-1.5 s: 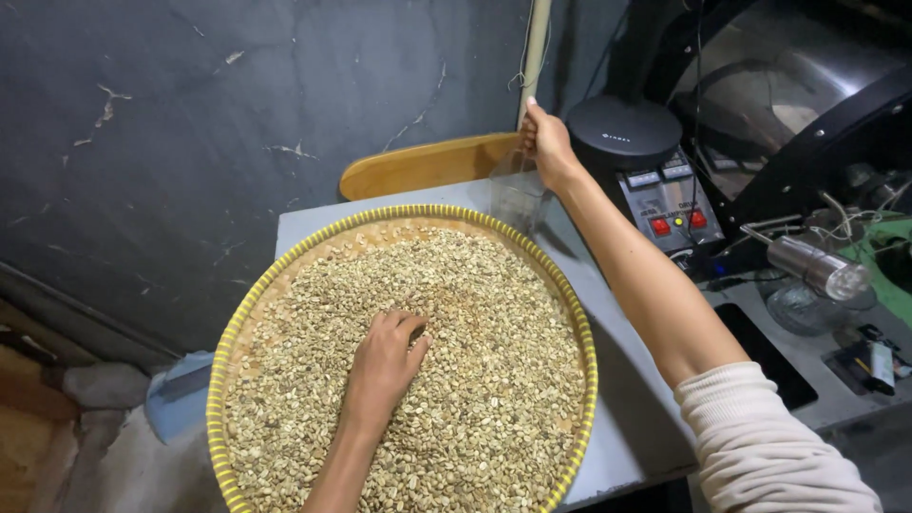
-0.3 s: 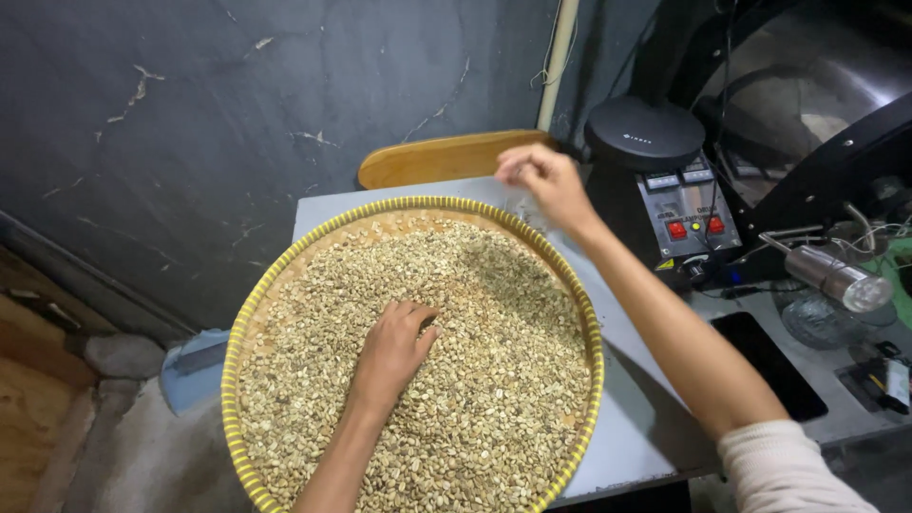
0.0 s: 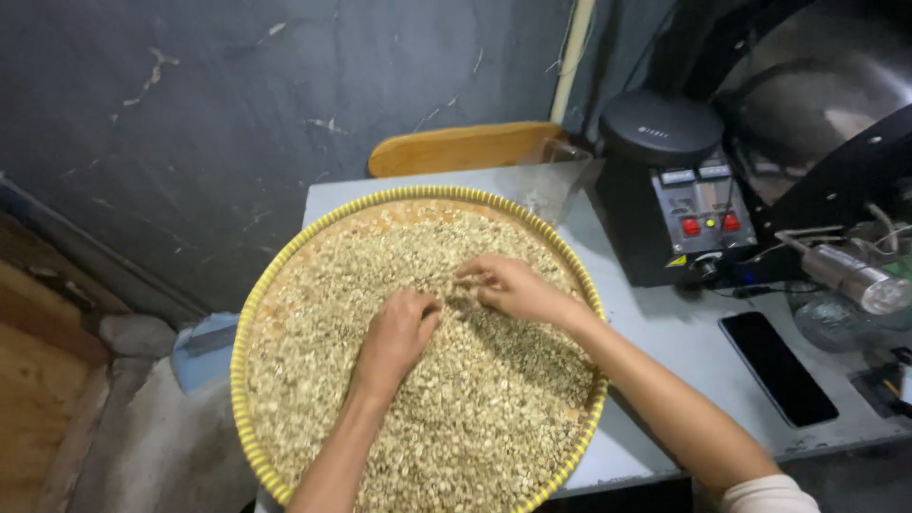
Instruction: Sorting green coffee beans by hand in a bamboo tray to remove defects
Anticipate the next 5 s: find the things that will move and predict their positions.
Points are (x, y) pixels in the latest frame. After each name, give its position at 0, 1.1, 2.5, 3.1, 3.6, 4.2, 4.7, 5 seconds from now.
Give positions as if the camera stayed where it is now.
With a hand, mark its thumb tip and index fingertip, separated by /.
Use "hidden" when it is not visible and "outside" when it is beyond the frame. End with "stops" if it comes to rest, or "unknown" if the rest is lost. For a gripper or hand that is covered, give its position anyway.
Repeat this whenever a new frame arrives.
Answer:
small bunch of defective coffee beans: hidden hidden (466, 314) (467, 285) (461, 276) (466, 277) (449, 289) (431, 289)
left hand: (438, 323)/(438, 316) (420, 326)/(429, 325) (431, 325)/(427, 325) (422, 327)/(426, 316) (417, 322)/(422, 319) (413, 317)/(417, 313) (410, 319)/(413, 304) (407, 318)/(416, 297)
right hand: (471, 296)/(458, 278) (459, 330)/(456, 325) (470, 325)/(466, 315) (469, 294)/(467, 281) (459, 288)/(456, 284) (459, 266)/(464, 277) (450, 301)/(444, 299) (435, 298)/(426, 291)

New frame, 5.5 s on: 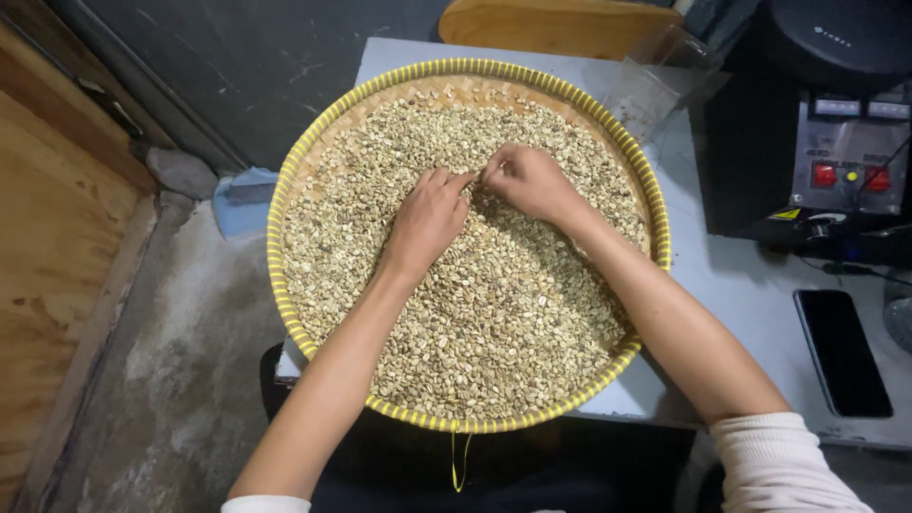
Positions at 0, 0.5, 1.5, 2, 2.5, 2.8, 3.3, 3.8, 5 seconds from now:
small bunch of defective coffee beans: (489, 177) (530, 163) (494, 180) (479, 188) (499, 169) (591, 137) (694, 44) hidden hidden
left hand: (463, 208)/(470, 187) (460, 210)/(474, 188) (463, 212)/(470, 191) (457, 210)/(465, 192) (462, 210)/(468, 200) (464, 207)/(473, 197) (463, 202)/(474, 182) (466, 204)/(475, 182) (487, 212)/(495, 200)
right hand: (484, 186)/(485, 177) (529, 161)/(524, 156) (495, 190)/(487, 180) (475, 205)/(469, 195) (500, 176)/(506, 183) (597, 103)/(600, 119) outside/(692, 22) outside (524, 219)/(524, 209)

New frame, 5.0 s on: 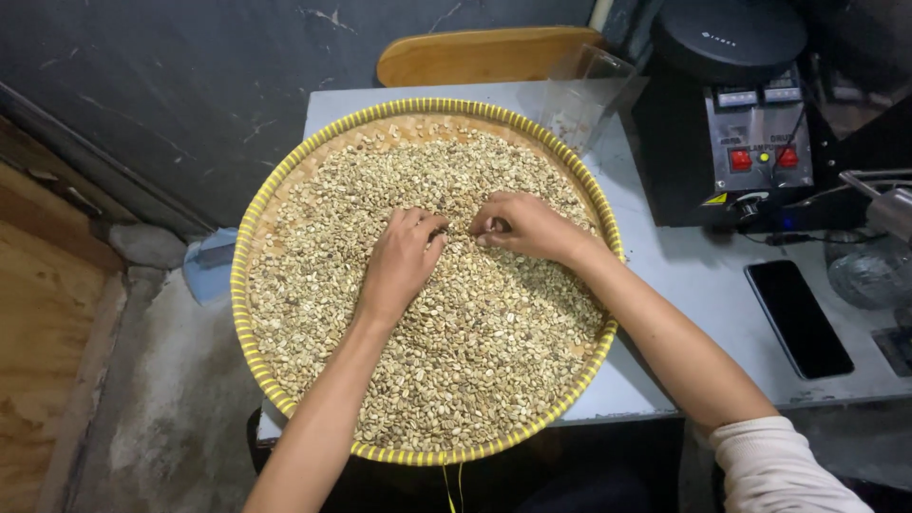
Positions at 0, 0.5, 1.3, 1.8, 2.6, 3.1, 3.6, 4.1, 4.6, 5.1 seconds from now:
small bunch of defective coffee beans: hidden (495, 210) (465, 230) (466, 230) (492, 215) (487, 223) (476, 215) (469, 222) (492, 205) (474, 223)
left hand: (441, 243)/(447, 231) (441, 249)/(441, 242) (436, 257)/(449, 243) (434, 257)/(448, 244) (445, 256)/(445, 250) (439, 253)/(446, 252) (436, 251)/(447, 242) stops
right hand: (477, 244)/(475, 234) (492, 211)/(501, 229) (465, 240)/(456, 234) (466, 245)/(463, 235) (490, 214)/(495, 228) (482, 232)/(481, 232) (479, 227)/(469, 221) (467, 235)/(462, 227) (489, 221)/(478, 210) (469, 237)/(466, 231)

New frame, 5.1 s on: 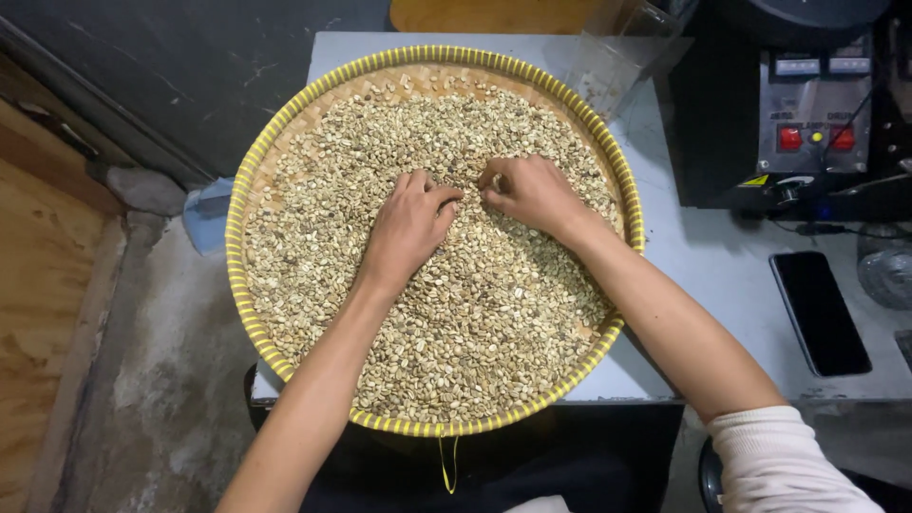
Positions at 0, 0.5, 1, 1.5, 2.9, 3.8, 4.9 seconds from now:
small bunch of defective coffee beans: (489, 188) (510, 164) (517, 167) (485, 179) (474, 176) (513, 162) (490, 181)
left hand: (451, 215)/(459, 207) (456, 217)/(460, 201) (460, 216)/(464, 196) (459, 214)/(462, 195) (440, 207)/(455, 192) (447, 207)/(450, 206) (439, 201)/(443, 189)
right hand: (483, 203)/(480, 196) (501, 165)/(499, 175) (515, 147)/(515, 154) (484, 193)/(477, 180) (475, 185)/(467, 178) (509, 151)/(508, 167) (484, 195)/(482, 186)

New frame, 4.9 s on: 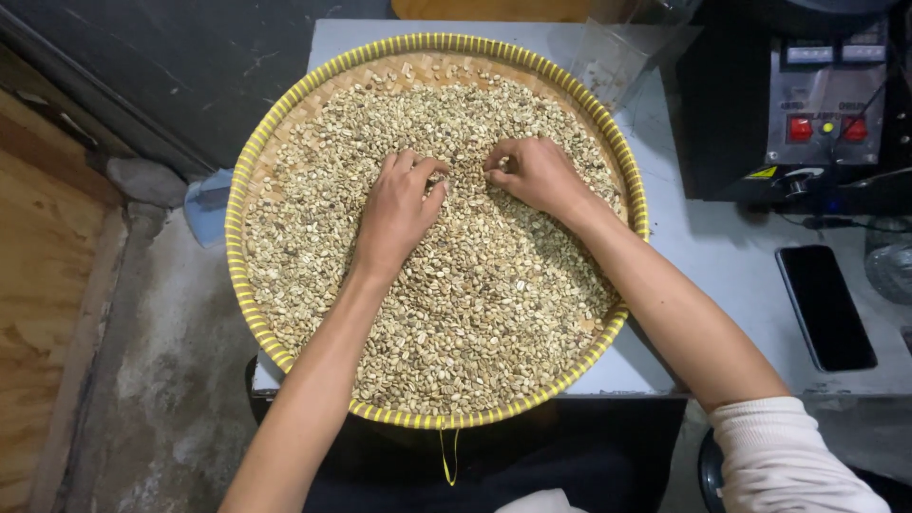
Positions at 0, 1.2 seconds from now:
small bunch of defective coffee beans: (493, 170) (477, 189)
left hand: (440, 189)/(444, 177) (437, 248)/(438, 237)
right hand: (487, 183)/(484, 175) (478, 196)/(471, 195)

